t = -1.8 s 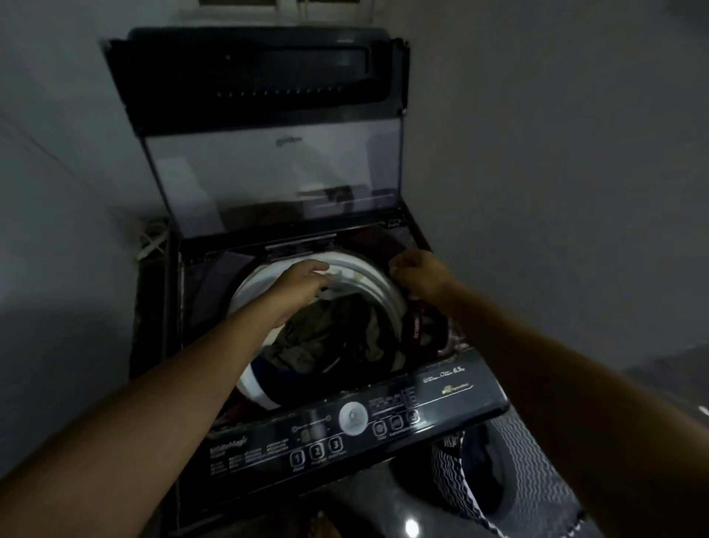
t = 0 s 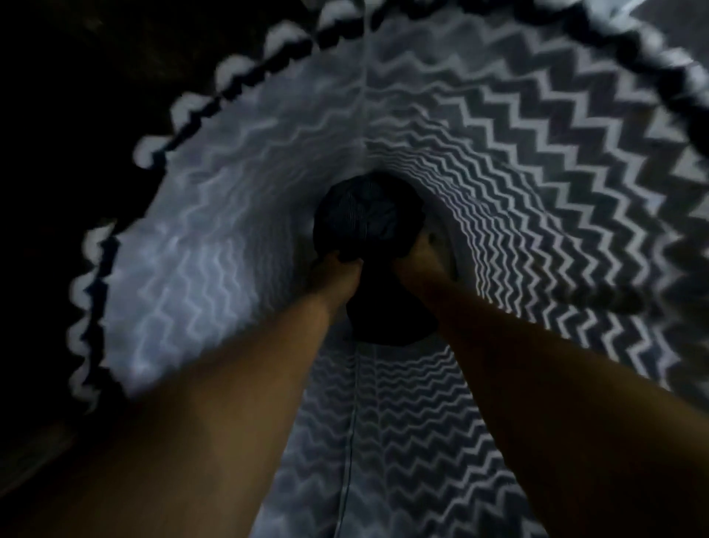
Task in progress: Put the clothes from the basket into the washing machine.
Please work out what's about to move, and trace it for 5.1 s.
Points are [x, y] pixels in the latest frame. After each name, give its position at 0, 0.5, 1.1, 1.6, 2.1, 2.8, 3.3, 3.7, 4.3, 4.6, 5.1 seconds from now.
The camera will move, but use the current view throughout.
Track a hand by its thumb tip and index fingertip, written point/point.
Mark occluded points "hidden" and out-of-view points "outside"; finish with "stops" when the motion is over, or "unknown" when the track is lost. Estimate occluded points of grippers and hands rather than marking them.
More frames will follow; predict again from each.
dark striped garment: [371, 250] [363, 269] [378, 281] [355, 359] [339, 297] [381, 227] [351, 281] hidden hidden hidden hidden
left hand: [360, 258]/[347, 254] [331, 225]/[357, 231] [405, 287]/[382, 243] [363, 359]/[374, 380] [327, 287]/[282, 245] [452, 165]/[366, 128] unknown
right hand: [390, 260]/[411, 235] [386, 253]/[362, 256] [433, 236]/[412, 267] [400, 444]/[365, 380] outside/[442, 133] outside unknown

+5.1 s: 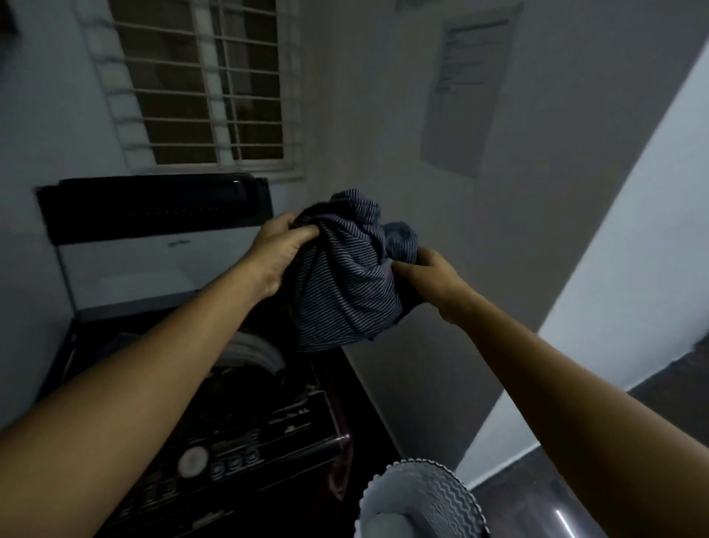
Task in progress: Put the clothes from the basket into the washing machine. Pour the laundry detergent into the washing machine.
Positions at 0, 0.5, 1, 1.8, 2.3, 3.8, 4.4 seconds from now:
dark striped garment: [347, 272] [223, 351] [209, 400] [225, 412] [214, 419] hidden hidden
left hand: [322, 229]/[323, 229] [169, 334]/[174, 327] [154, 378]/[157, 366] [202, 438]/[190, 404] [194, 439]/[187, 408] outside outside
right hand: [391, 261]/[391, 256] [239, 312]/[239, 299] [228, 359]/[233, 340] [232, 418]/[230, 387] [219, 402]/[204, 375] outside outside

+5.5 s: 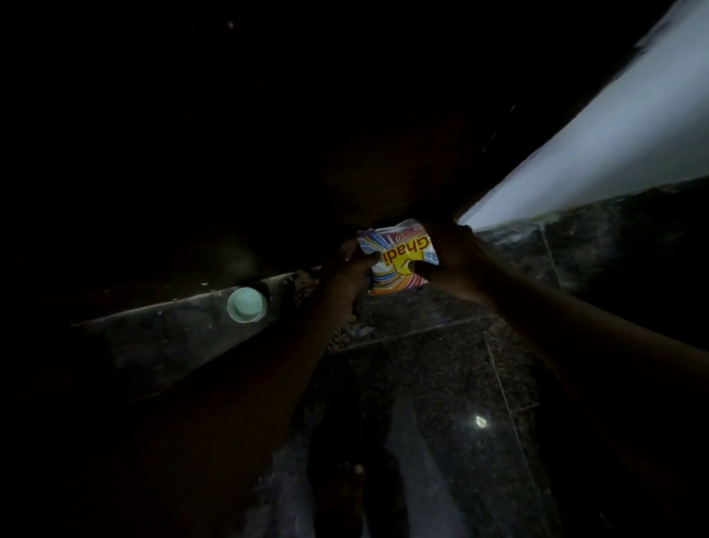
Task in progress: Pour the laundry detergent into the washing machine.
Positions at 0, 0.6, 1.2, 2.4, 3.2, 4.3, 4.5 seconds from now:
colorful Ghadi detergent packet: [397, 258] [395, 263] [447, 366] hidden hidden hidden hidden
left hand: [377, 262]/[368, 244] [371, 269]/[361, 253] [434, 350]/[421, 319] unknown
right hand: [409, 267]/[415, 209] [418, 247]/[420, 247] [477, 355]/[467, 339] unknown

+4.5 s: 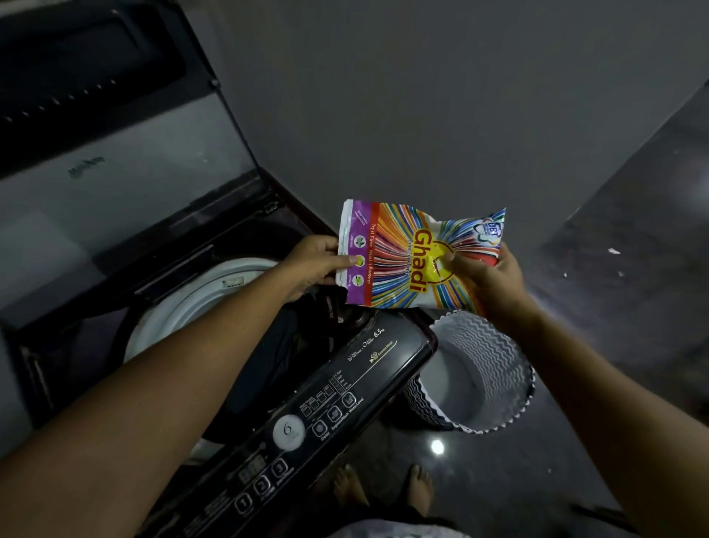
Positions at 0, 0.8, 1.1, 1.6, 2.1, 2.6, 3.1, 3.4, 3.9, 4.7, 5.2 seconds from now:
colorful Ghadi detergent packet: [419, 257] [420, 257] [417, 255] [416, 255] [423, 247] [419, 246] [418, 242] [415, 241] [416, 241] stops
left hand: [358, 260]/[357, 253] [363, 263]/[359, 258] [361, 261]/[357, 258] [359, 261]/[356, 260] [361, 250]/[360, 248] [358, 251]/[358, 250] [358, 247]/[358, 246] [355, 246]/[356, 244] [355, 245]/[356, 244] [358, 254]/[357, 254] [357, 254]/[357, 253]
right hand: [443, 262]/[455, 240] [450, 261]/[464, 238] [448, 256]/[461, 232] [446, 253]/[462, 228] [453, 249]/[466, 227] [450, 245]/[461, 222] stops

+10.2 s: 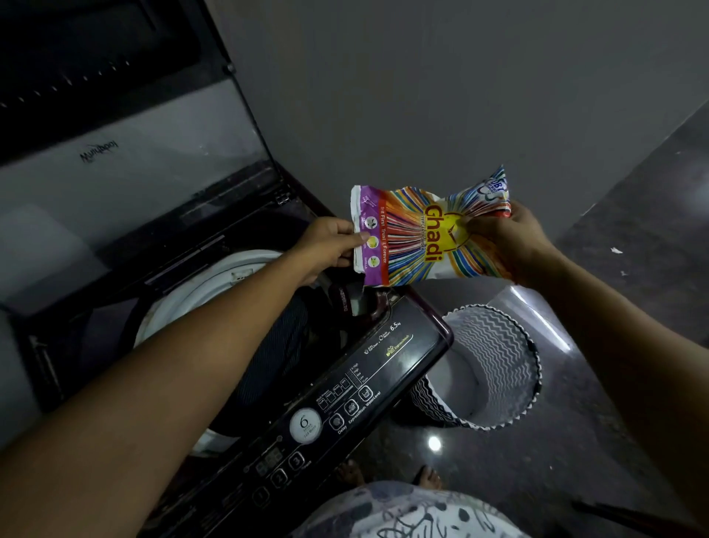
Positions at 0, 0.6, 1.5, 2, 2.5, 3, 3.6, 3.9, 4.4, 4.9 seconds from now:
colorful Ghadi detergent packet: [431, 235] [429, 232] [428, 232] [440, 228] [461, 190] [416, 162] [235, 326] outside hidden hidden
left hand: [368, 235]/[368, 238] [367, 234]/[367, 236] [367, 233]/[367, 236] [383, 212]/[384, 216] [442, 126]/[440, 130] [420, 76]/[430, 55] [181, 519]/[167, 469] unknown
right hand: [464, 224]/[465, 208] [461, 219]/[462, 208] [460, 220]/[461, 207] [472, 229]/[467, 220] [487, 190]/[453, 196] [458, 156]/[400, 174] [328, 272]/[231, 299] outside unknown

